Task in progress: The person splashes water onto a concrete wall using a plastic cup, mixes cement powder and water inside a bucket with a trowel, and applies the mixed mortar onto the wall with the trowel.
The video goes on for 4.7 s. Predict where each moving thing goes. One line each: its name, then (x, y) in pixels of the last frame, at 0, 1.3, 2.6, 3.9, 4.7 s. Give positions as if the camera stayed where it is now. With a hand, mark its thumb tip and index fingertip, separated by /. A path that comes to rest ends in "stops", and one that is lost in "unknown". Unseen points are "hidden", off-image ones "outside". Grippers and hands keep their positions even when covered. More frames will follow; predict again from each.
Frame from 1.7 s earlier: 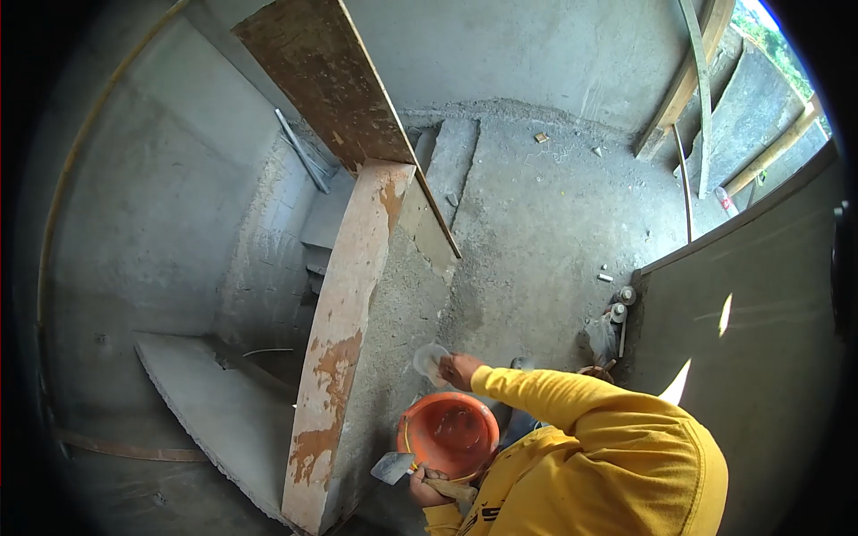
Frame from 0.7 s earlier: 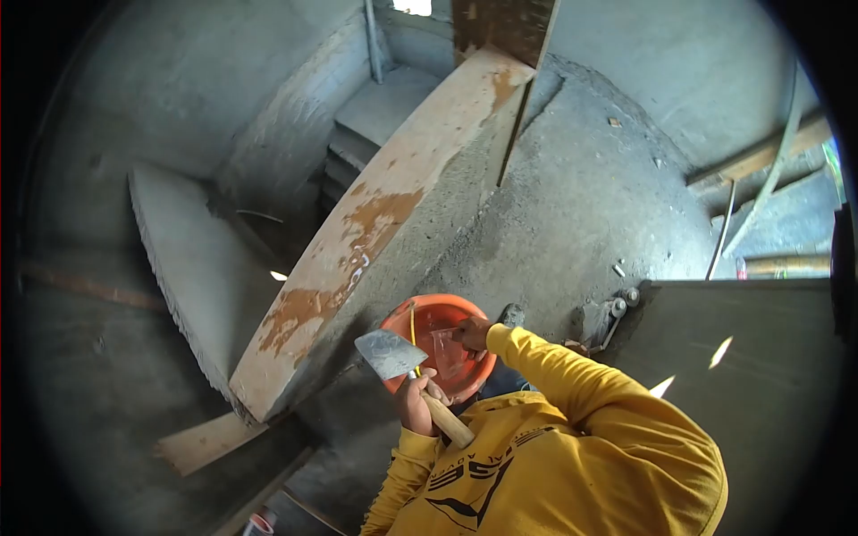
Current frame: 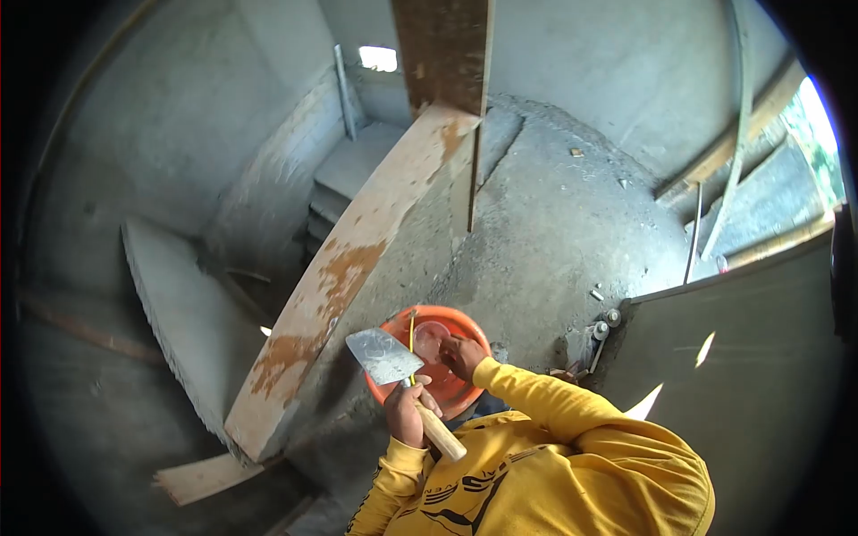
orange bucket with yellow handle: (429, 359) (632, 133) (767, 164) (805, 230) (803, 281)
trowel with wooden handle: (406, 382) (609, 111) (763, 145) (811, 218) (806, 275)
clear plastic cup: (430, 340) (679, 235) (758, 226) (783, 253) (790, 304)
left hand: (415, 386)/(426, 380) (612, 115)/(619, 123) (763, 147)/(764, 154) (811, 219)/(812, 226) (806, 274)/(804, 278)
right hand: (444, 358)/(443, 351) (674, 241)/(676, 245) (752, 218)/(754, 222) (778, 242)/(779, 247) (789, 293)/(789, 295)

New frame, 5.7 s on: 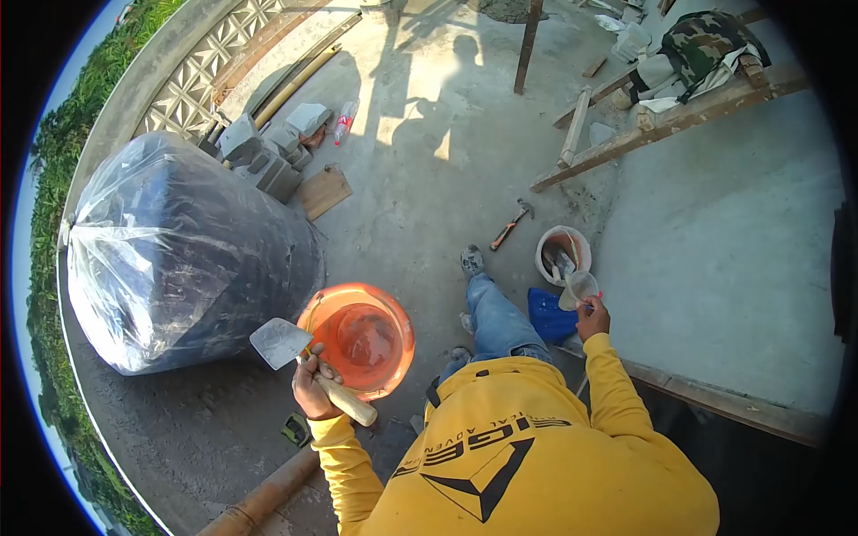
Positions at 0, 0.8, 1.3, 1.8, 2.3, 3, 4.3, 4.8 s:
orange bucket with yellow handle: (357, 340) (330, 202) (327, 102) (333, 48) (342, 35) (336, 5) outside outside
trowel with wooden handle: (304, 363) (286, 141) (296, 38) outside outside outside outside outside
clear plastic cup: (579, 291) (539, 93) (512, 86) (492, 31) outside outside outside outside
left hand: (307, 359)/(319, 345) (288, 137)/(296, 131) (299, 36)/(307, 35) outside outside outside outside outside
right hand: (579, 304)/(583, 303) (538, 97)/(542, 97) (507, 82)/(509, 85) (487, 26)/(491, 27) outside outside outside outside

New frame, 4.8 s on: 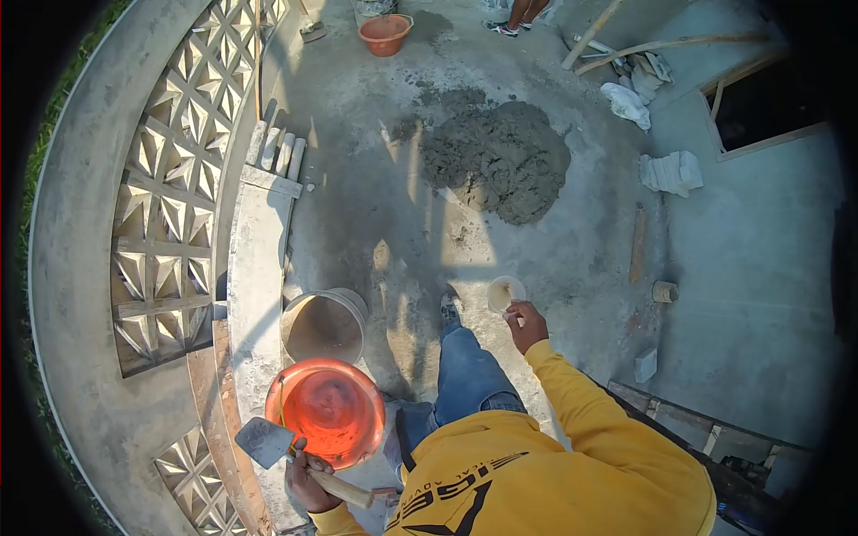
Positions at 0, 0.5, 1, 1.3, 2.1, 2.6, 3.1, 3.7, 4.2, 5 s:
orange bucket with yellow handle: (326, 413) (401, 308) (413, 299) (411, 308) (417, 306) (409, 302) (457, 265) (548, 254) (558, 200) (491, 218)
trowel with wooden handle: (291, 454) (371, 312) (405, 294) (400, 323) (380, 392) (370, 394) (369, 385) (390, 373) (423, 369) (414, 371)
clear plastic cup: (505, 295) (539, 272) (490, 277) (471, 267) (460, 277) (456, 286) stops
left hand: (296, 454)/(302, 440) (383, 307)/(388, 303) (411, 292)/(412, 291) (410, 320)/(410, 324) (393, 387)/(395, 390) (382, 389)/(381, 388) (379, 384)/(379, 389) (399, 368)/(399, 372) (433, 363)/(426, 368) (425, 366)/(423, 373)
right hand: (509, 316)/(511, 310) (541, 288)/(542, 283) (491, 288)/(492, 283) (472, 277)/(473, 273) (457, 280)/(471, 277) (421, 293)/(424, 286) (471, 285)/(474, 279) (566, 276)/(576, 267) (582, 189)/(592, 174) (518, 213)/(523, 191)

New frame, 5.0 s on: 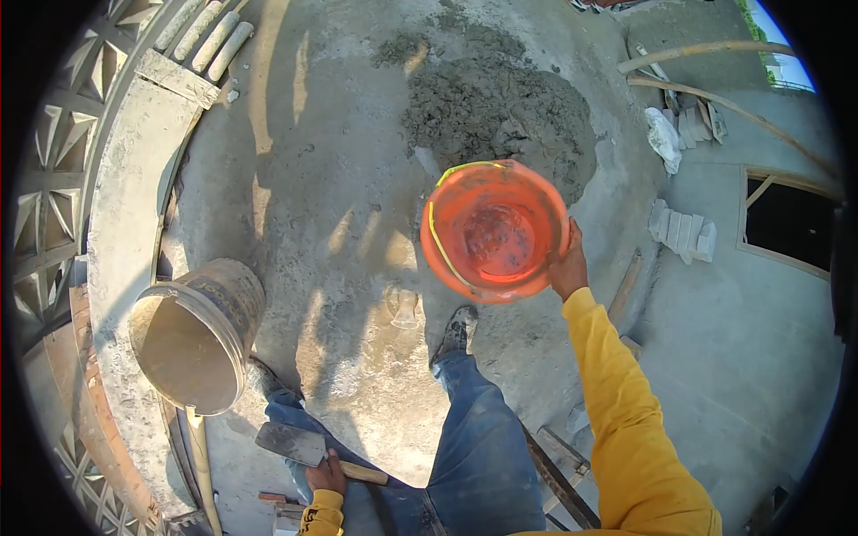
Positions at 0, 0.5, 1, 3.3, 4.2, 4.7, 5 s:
orange bucket with yellow handle: (495, 230) (471, 236) (449, 241) hidden (344, 260) stops
trowel with wooden handle: (315, 454) (294, 452) (275, 449) hidden (267, 469) stops
large white paint pail with blue label: (197, 339) (197, 339) (197, 339) hidden (356, 376) (336, 419) (357, 394)

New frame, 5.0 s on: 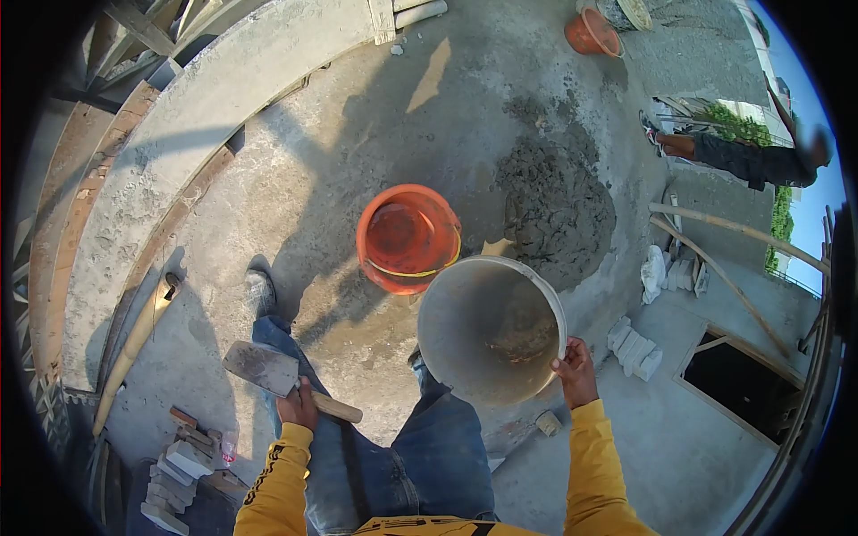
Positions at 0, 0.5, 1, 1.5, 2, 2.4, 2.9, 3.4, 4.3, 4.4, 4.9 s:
trowel with wooden handle: (288, 382) (285, 384) (261, 385) (240, 391) (265, 364) (352, 289) (381, 282) (490, 233) (614, 231) (585, 233) (565, 196)
large white paint pail with blue label: (491, 331) (475, 268) (461, 257) (408, 243) (436, 247) (464, 236) (469, 237) (480, 233) (445, 237) stops
left hand: (304, 380)/(301, 383) (301, 383)/(299, 384) (275, 386)/(276, 386) (254, 392)/(257, 392) (277, 360)/(289, 366) (354, 271)/(372, 268) (378, 278)/(389, 269) (385, 283)/(378, 272) (370, 288)/(353, 268) (378, 288)/(358, 269) (365, 292)/(351, 268)
right hand: (552, 362)/(563, 340) (511, 294)/(535, 284) (409, 286)/(449, 266) (347, 283)/(370, 258) (362, 287)/(372, 266) (367, 298)/(377, 285) (378, 344)/(389, 296) (493, 301)/(507, 272) (582, 284)/(593, 263) (580, 285)/(584, 265) (556, 234)/(556, 228)

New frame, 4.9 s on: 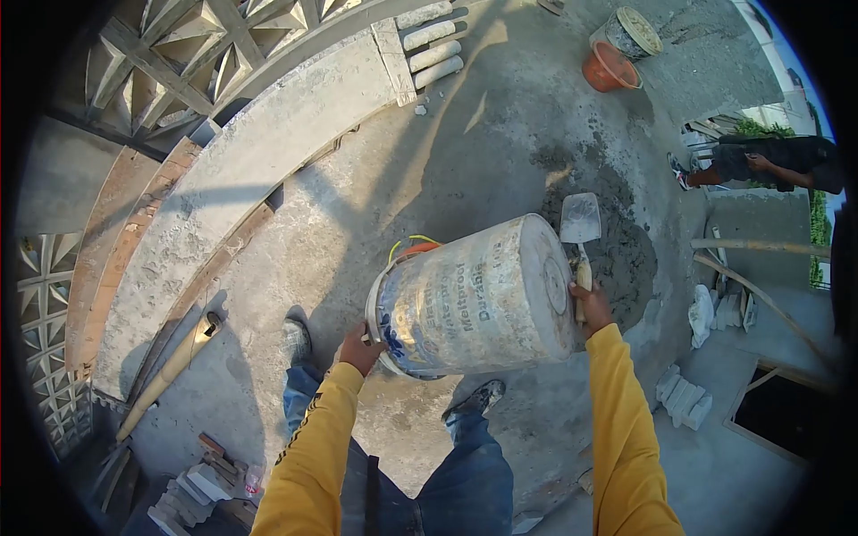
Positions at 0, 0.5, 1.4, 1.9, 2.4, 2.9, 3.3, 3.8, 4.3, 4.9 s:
orange bucket with yellow handle: (418, 249) (418, 249) (418, 249) (418, 249) (418, 249) (418, 249) (456, 294) (547, 441) outside outside
trowel with wooden handle: (582, 244) (588, 243) (595, 407) (589, 456) (577, 454) (557, 466) (556, 486) (601, 452) outside outside
large white paint pail with blue label: (469, 297) (480, 312) (518, 395) (268, 328) (266, 280) (270, 289) stops
left hand: (384, 346)/(373, 322) (390, 348)/(386, 330) (433, 432)/(404, 384) (230, 413)/(180, 363) (298, 333)/(285, 312) (396, 336)/(379, 321) (424, 306)/(417, 302) (484, 466)/(481, 446) outside outside
right hand: (574, 285)/(576, 278) (568, 288)/(577, 280) (582, 424)/(581, 420) (567, 474)/(568, 470) (560, 474)/(560, 472) (543, 489)/(546, 486) (544, 511)/(554, 505) (599, 495)/(607, 465) outside outside

